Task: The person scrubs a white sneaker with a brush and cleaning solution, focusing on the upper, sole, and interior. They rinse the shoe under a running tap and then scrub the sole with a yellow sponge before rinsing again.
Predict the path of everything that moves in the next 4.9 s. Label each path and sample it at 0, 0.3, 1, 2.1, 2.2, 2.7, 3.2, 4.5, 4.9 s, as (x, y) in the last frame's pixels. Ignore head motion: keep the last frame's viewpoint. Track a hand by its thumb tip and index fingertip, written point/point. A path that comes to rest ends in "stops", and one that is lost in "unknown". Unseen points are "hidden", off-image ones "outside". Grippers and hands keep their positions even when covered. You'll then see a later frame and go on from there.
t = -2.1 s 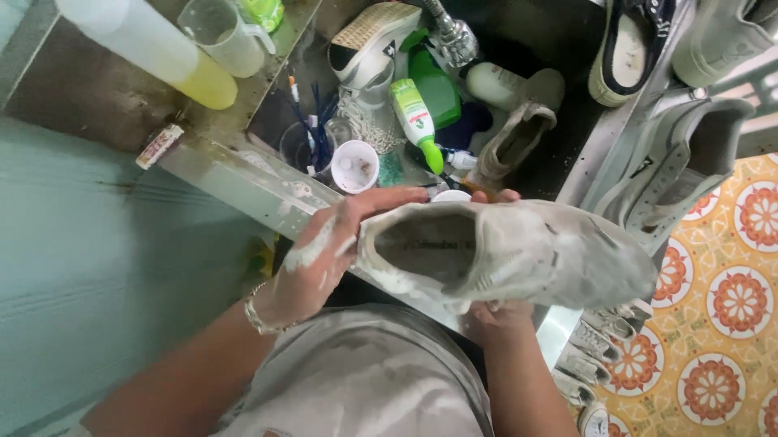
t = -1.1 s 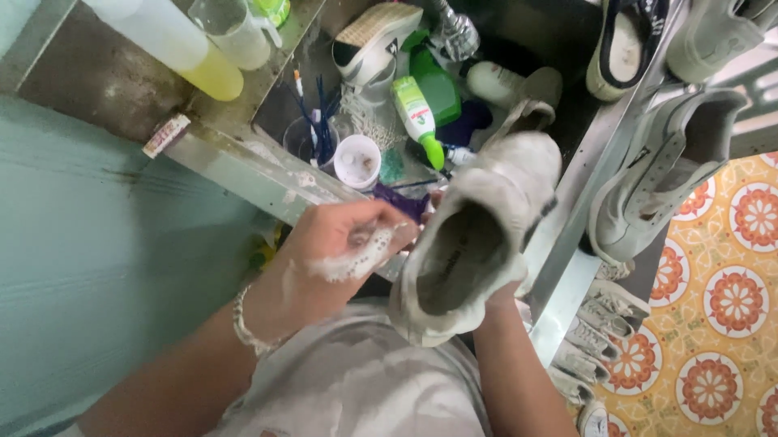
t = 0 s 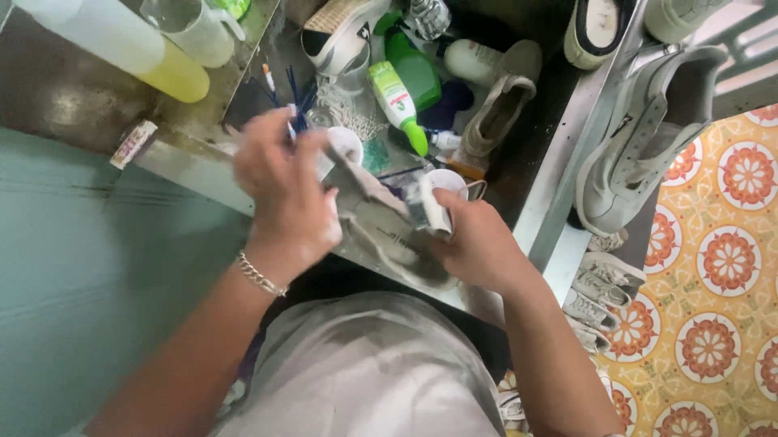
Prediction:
white Columbia sneaker: (383, 225) (373, 221) (396, 197) (362, 195) (363, 194) (356, 184) (379, 189) stops
white-handled scrub brush: (433, 209) (419, 213) (468, 251) (488, 195) (460, 190) (452, 177) (407, 226) (420, 221) (415, 233)
left hand: (343, 186)/(322, 127) (366, 218)/(373, 190) (362, 226)/(401, 163) (342, 200)/(358, 156) (338, 200)/(359, 157) (330, 179)/(337, 175) (350, 197)/(367, 167) (356, 203)/(379, 153) (362, 199)/(381, 152)
right hand: (431, 246)/(423, 211) (436, 236)/(420, 204) (474, 262)/(480, 243) (488, 204)/(495, 191) (464, 203)/(469, 194) (455, 203)/(461, 193) (406, 233)/(409, 221) (411, 227)/(417, 221) (413, 225)/(419, 219)

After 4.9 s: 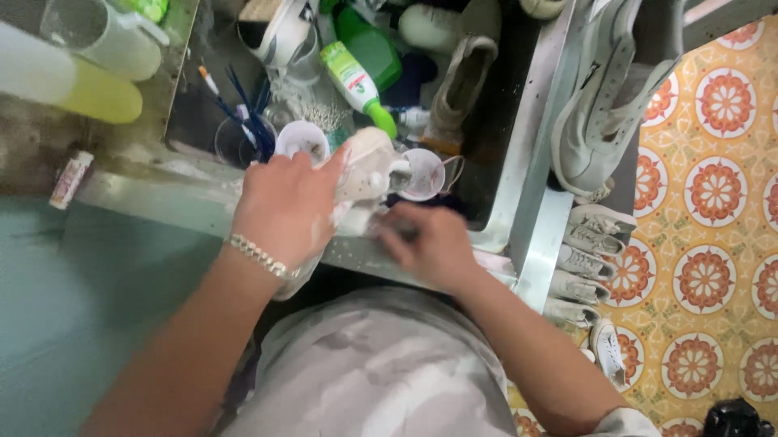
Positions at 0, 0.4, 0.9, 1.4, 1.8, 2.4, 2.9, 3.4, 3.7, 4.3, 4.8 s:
white Columbia sneaker: (350, 192) (305, 172) (245, 226) (254, 223) (247, 223) (295, 201) (343, 229) (325, 237) (327, 236) (331, 241) (326, 235)
white-handled scrub brush: (395, 226) (448, 163) (401, 78) stops
black scrub brush: hidden hidden hidden hidden (431, 104) (413, 170) (349, 219) (306, 239) (350, 235) (357, 239) (348, 234)
left hand: (328, 205)/(341, 152) (280, 192)/(291, 144) (209, 230)/(242, 204) (204, 225)/(245, 187) (221, 203)/(225, 194) (276, 242)/(257, 204) (333, 268)/(330, 250) (313, 277)/(303, 200) (307, 265)/(309, 205) stops
right hand: (388, 221)/(393, 214) (436, 181)/(439, 171) (392, 117)/(404, 98) (394, 156)/(407, 142) (444, 120)/(454, 110) (432, 176)/(432, 167) (403, 228)/(381, 208) (341, 256)/(331, 248) (388, 260)/(365, 231) (400, 265)/(373, 233) (393, 270)/(365, 235)

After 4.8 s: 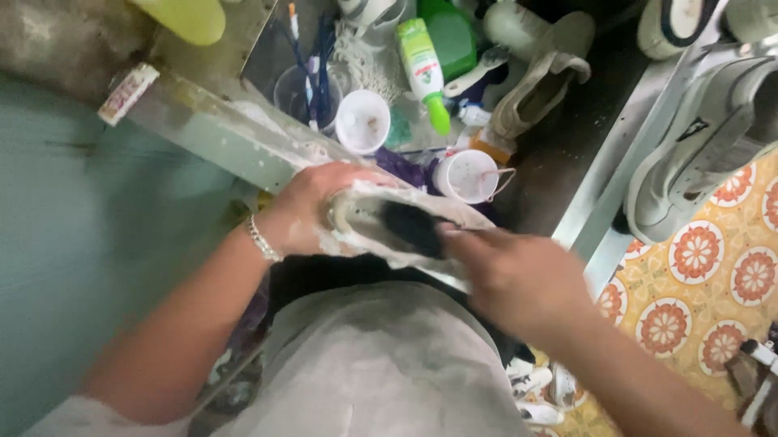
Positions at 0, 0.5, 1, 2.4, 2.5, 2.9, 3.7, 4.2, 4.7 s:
white Columbia sneaker: (407, 226) (402, 224) (409, 237) (408, 242) (396, 227) (399, 232) (429, 194) (445, 188) (401, 145)
black scrub brush: (423, 229) (388, 224) (437, 247) (421, 254) (388, 226) (386, 228) (585, 184) (544, 114) (478, 226)
left hand: (373, 251)/(399, 192) (373, 248)/(395, 191) (370, 253)/(396, 193) (363, 255)/(397, 202) (363, 257)/(394, 201) (368, 256)/(391, 202) (402, 245)/(381, 177) (373, 177)/(418, 165) (344, 138)/(378, 116)
right hand: (464, 277)/(440, 235) (452, 274)/(415, 232) (477, 278)/(442, 244) (453, 281)/(427, 244) (440, 268)/(406, 230) (439, 273)/(406, 231) (553, 235)/(559, 215) (488, 199)/(510, 145) (500, 257)/(494, 260)

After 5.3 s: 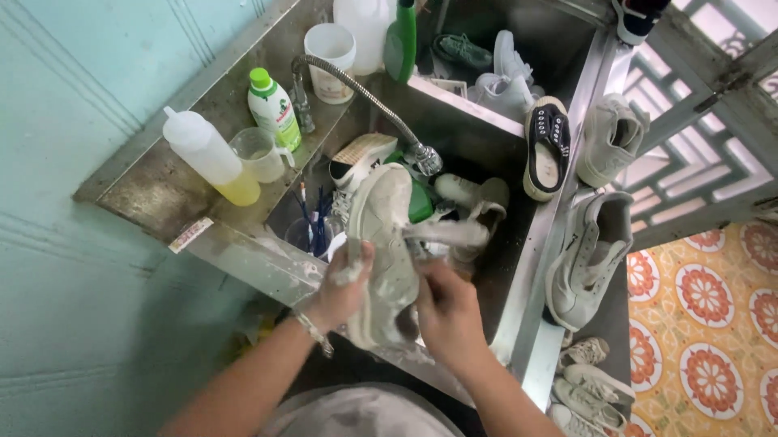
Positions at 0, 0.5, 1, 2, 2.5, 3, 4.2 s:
white Columbia sneaker: (387, 255) (397, 267) (377, 233) (352, 218) (414, 248) (422, 233) (440, 193)
black scrub brush: (416, 303) (428, 312) (408, 294) (427, 253) hidden hidden hidden
metal tap handle: (300, 107) (300, 107) (300, 107) (300, 107) (300, 107) (297, 87) (313, 101)
left hand: (365, 247)/(380, 245) (378, 268)/(379, 242) (375, 237)/(365, 229) (351, 197)/(350, 204) (415, 201)/(424, 235) (350, 107)/(298, 74) (409, 181)/(418, 183)
right hand: (422, 287)/(413, 289) (421, 274)/(410, 276) (419, 279)/(414, 290) (442, 285)/(433, 279) (444, 205)/(420, 218) (431, 203)/(442, 207) (449, 181)/(458, 182)

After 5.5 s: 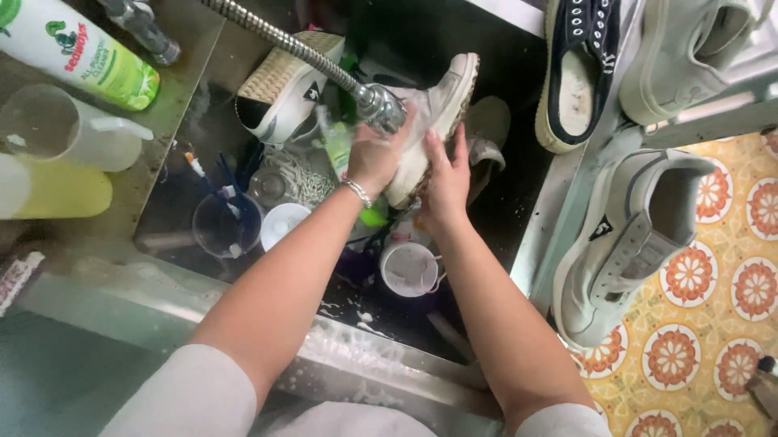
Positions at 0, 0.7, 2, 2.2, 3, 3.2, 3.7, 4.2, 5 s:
white Columbia sneaker: (425, 127) (416, 138) (405, 132) (402, 130) (404, 136) (390, 146) (405, 134) (429, 133) (245, 247)
left hand: (402, 134)/(398, 115) (403, 131)/(401, 132) (392, 163)/(393, 145) (389, 156)/(392, 133) (391, 155)/(388, 144) (361, 130)/(372, 129) (333, 120)/(324, 112) (183, 62)/(183, 40) (263, 314)/(174, 273)
right hand: (428, 125)/(465, 119) (426, 123)/(442, 130) (430, 129)/(392, 135) (430, 129)/(393, 134) (430, 122)/(406, 132) (435, 129)/(409, 146) (433, 129)/(443, 142) (433, 135)/(462, 147) (424, 225)/(425, 225)

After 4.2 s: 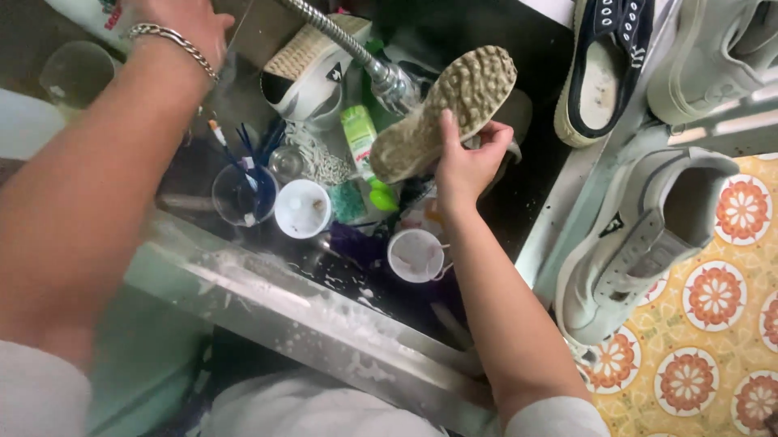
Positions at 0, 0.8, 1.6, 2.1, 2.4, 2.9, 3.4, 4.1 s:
white Columbia sneaker: (444, 113) (254, 203) (238, 218) (246, 229) (251, 239) (358, 282) (363, 304) (365, 305)
yellow-orange sponge scrubber: hidden hidden (449, 197) (400, 247) (412, 249) (363, 304) (359, 326) (340, 344)
left hand: (215, 32)/(217, 11) (265, 268)/(187, 219) (249, 279)/(152, 245) (252, 292)/(172, 251) (258, 297)/(190, 255) (360, 335)/(330, 273) (356, 363)/(333, 292) (352, 360)/(332, 293)
right hand: (447, 114)/(476, 129) (434, 211)/(436, 212) (440, 227)/(453, 206) (388, 266)/(405, 250) (411, 273)/(422, 253) (347, 330)/(362, 295) (345, 342)/(350, 312) (333, 351)/(335, 322)

